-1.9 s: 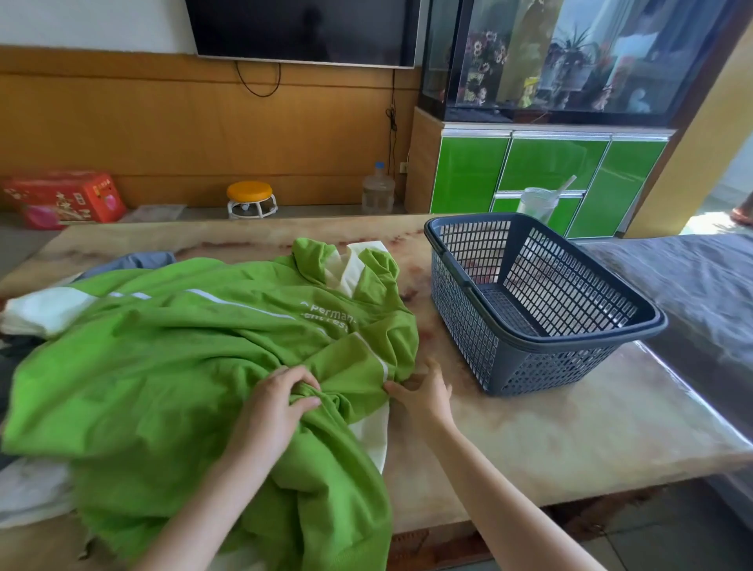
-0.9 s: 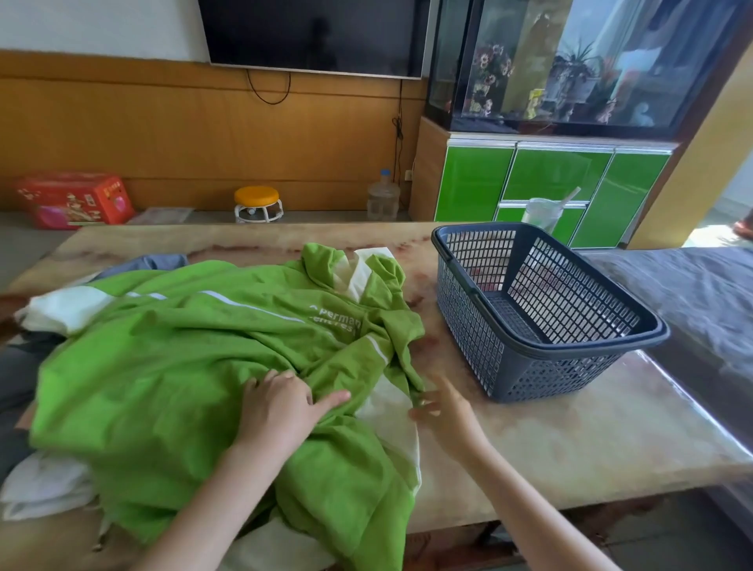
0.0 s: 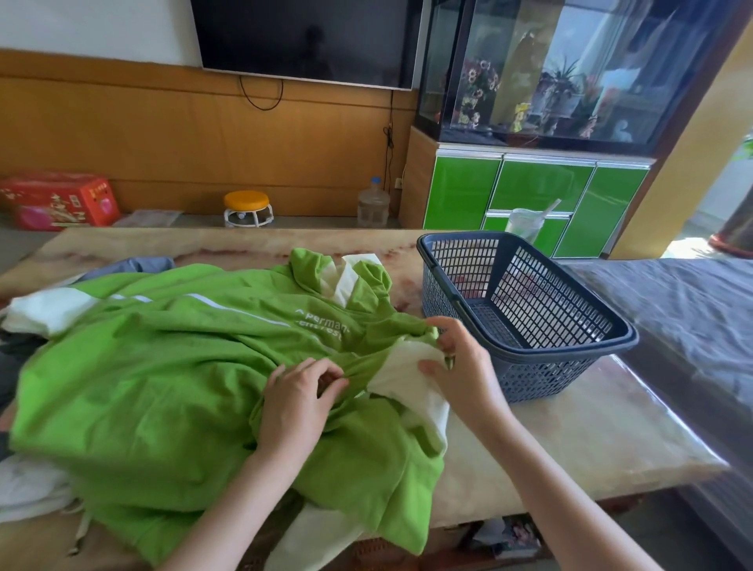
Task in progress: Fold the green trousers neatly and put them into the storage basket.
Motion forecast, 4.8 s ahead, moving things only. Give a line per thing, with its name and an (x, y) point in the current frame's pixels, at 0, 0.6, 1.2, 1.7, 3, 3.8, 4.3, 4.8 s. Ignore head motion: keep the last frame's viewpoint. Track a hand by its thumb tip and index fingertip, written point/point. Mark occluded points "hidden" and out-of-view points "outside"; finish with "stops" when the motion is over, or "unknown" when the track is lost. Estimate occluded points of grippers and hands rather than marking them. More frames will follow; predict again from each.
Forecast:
green and white hooded sweatshirt: (229, 367) (234, 370) (238, 372) (235, 374) (256, 387) (252, 385) (260, 388) (264, 397)
left hand: (346, 382)/(339, 379) (335, 376)/(340, 357) (355, 419)/(350, 414) (364, 425)/(377, 408) (310, 423)/(316, 398) (343, 450)/(317, 420) (280, 487)/(283, 447) outside/(238, 528)
right hand: (424, 366)/(425, 322) (398, 402)/(396, 397) (443, 376)/(440, 378) (428, 442)/(423, 439) (369, 493)/(367, 428) (400, 456)/(378, 429) (457, 430)/(428, 402) (300, 523)/(298, 472)

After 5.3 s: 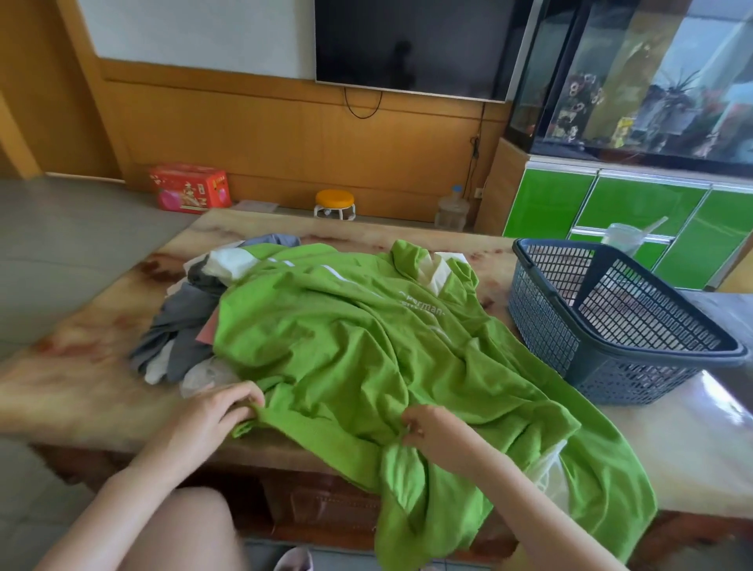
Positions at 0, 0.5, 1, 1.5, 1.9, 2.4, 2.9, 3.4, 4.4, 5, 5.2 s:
green and white hooded sweatshirt: (376, 359) (364, 362) (349, 364) (346, 361) (321, 340) (332, 344) (342, 341) (330, 326) (370, 334) (363, 342) (360, 339)
left hand: (248, 417)/(264, 399) (242, 418)/(235, 412) (199, 417)/(193, 404) (234, 313)/(211, 304) (192, 241)/(187, 243) (245, 240)/(254, 234) (315, 256)/(305, 246) (266, 214)/(255, 204) (426, 277)/(411, 260) (424, 311)/(409, 286) (423, 313)/(410, 283)
right hand: (404, 437)/(398, 430) (316, 434)/(322, 384) (289, 436)/(289, 420) (295, 288)/(295, 268) (276, 237)/(275, 234) (354, 246)/(351, 241) (365, 270)/(366, 255) (353, 237)/(356, 219) (499, 267)/(496, 264) (452, 245)/(460, 260) (440, 250)/(467, 260)

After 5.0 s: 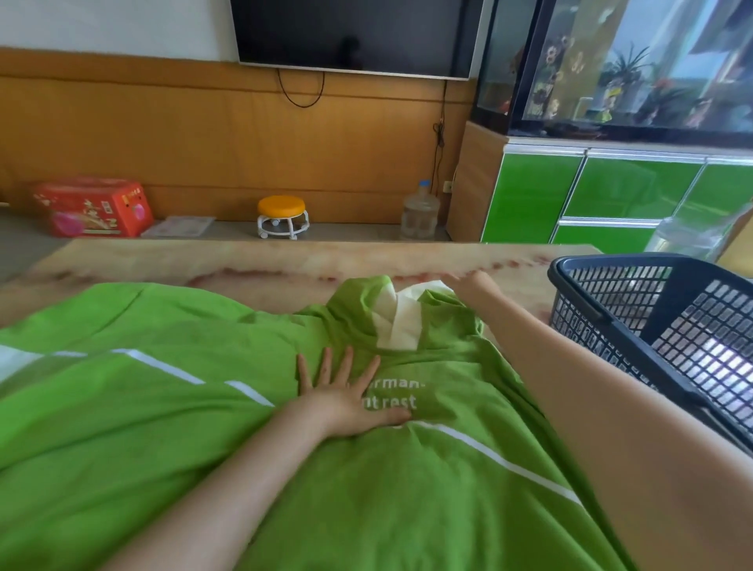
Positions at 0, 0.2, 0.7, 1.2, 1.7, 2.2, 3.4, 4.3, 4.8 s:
green and white hooded sweatshirt: (306, 471) (303, 457) (297, 445) (285, 478) (284, 512) (266, 561) stops
left hand: (411, 413)/(379, 353) (409, 412)/(381, 348) (402, 395)/(379, 334) (256, 297)/(279, 292) (333, 388)/(347, 378) (264, 324)/(304, 355) (343, 437)/(330, 408) (343, 486)/(317, 414) (354, 546)/(314, 437)
right hand: (440, 273)/(453, 294) (422, 279)/(461, 288) (418, 252)/(436, 260) (409, 246)/(390, 234) (460, 408)/(495, 378) (334, 452)/(330, 440) (409, 498)/(382, 475) (391, 433)/(388, 410) (492, 459)/(467, 436)

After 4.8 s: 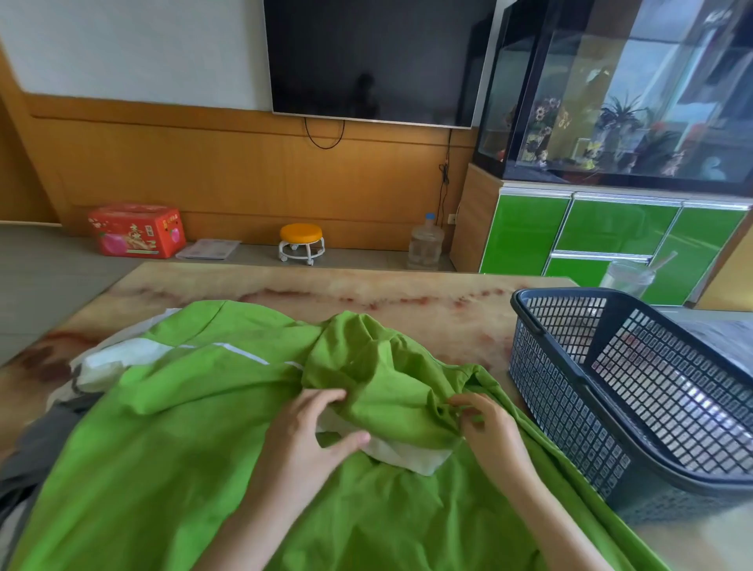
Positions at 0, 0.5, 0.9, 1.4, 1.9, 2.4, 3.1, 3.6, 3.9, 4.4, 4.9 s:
green and white hooded sweatshirt: (318, 465) (319, 461) (317, 460) (313, 458) (314, 464) (311, 467) (302, 483) (298, 491) (296, 495) (301, 486) (301, 477)
left hand: (374, 440)/(349, 393) (338, 393)/(341, 389) (334, 367)/(338, 369) (402, 411)/(373, 360) (273, 418)/(283, 389) (359, 474)/(287, 369) (338, 492)/(257, 433) (319, 557)/(268, 493) (290, 500)/(293, 462) (311, 441)/(311, 392) (296, 393)/(265, 351)
right hand: (461, 422)/(444, 405) (377, 435)/(388, 397) (378, 403)/(374, 391) (394, 437)/(384, 408) (410, 449)/(406, 421) (378, 455)/(366, 427) (294, 386)/(284, 371) (274, 381)/(275, 363) (311, 375)/(311, 350) (324, 538)/(319, 464) (374, 477)/(361, 453)

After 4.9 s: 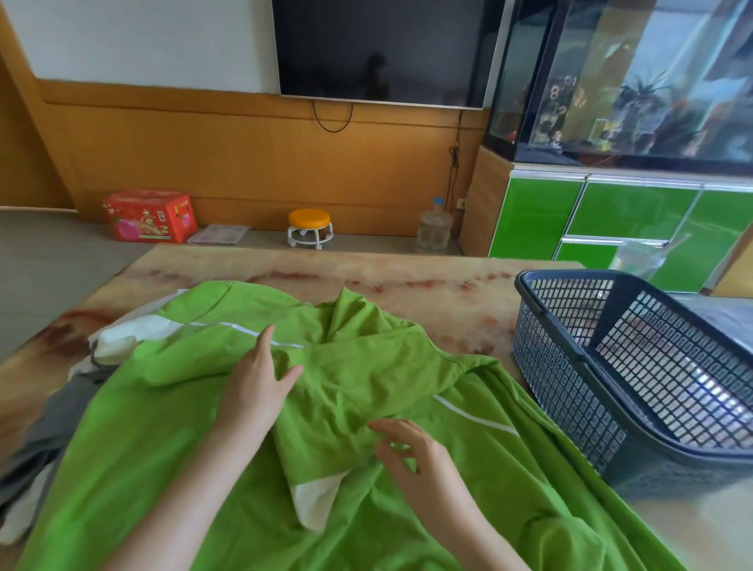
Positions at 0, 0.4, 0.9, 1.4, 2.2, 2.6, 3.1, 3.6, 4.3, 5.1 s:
green and white hooded sweatshirt: (306, 445) (306, 446) (308, 446) (308, 445) (322, 458) (330, 458) (352, 473) (325, 471) (315, 482) (284, 476)
left hand: (302, 367)/(271, 328) (426, 475)/(445, 452) (343, 459)/(342, 427) (293, 441)/(319, 422) (522, 536)/(526, 480) (596, 570)/(605, 511) (506, 554)/(508, 542) (433, 452)/(449, 446) (438, 492)/(449, 482) (327, 479)/(341, 459)
right hand: (374, 445)/(362, 423) (456, 401)/(437, 396) (399, 474)/(425, 420) (362, 496)/(374, 428) (597, 529)/(586, 513) outside/(667, 561) (691, 537)/(708, 558) (464, 419)/(446, 401) (505, 490)/(531, 500) (437, 466)/(419, 431)

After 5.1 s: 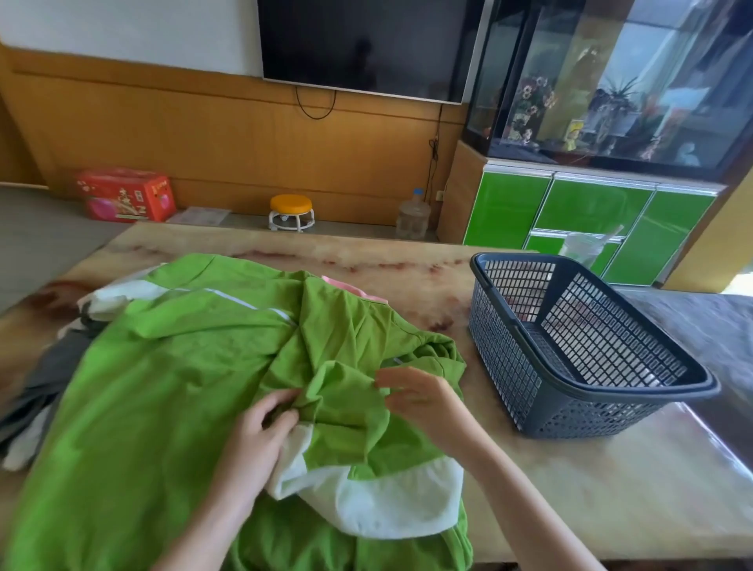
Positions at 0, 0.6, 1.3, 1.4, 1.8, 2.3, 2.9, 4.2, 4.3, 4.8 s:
green and white hooded sweatshirt: (259, 406) (251, 416) (257, 406) (256, 404) (271, 381) (277, 368) (273, 372) (298, 390) (300, 389) (313, 382)
left hand: (295, 411)/(307, 392) (301, 405)/(293, 390) (258, 392)/(260, 376) (254, 380)/(250, 363) (283, 250)/(280, 244) (301, 288)/(275, 292) (281, 285)/(288, 270) (428, 398)/(423, 370) (432, 378)/(429, 355) (486, 360)/(472, 349)
right hand: (387, 403)/(373, 375) (303, 423)/(292, 409) (392, 384)/(381, 355) (392, 386)/(389, 358) (454, 318)/(458, 318) (439, 330)/(445, 331) (424, 334)/(434, 314) (506, 501)/(488, 436) (493, 503)/(471, 449) (479, 414)/(483, 405)

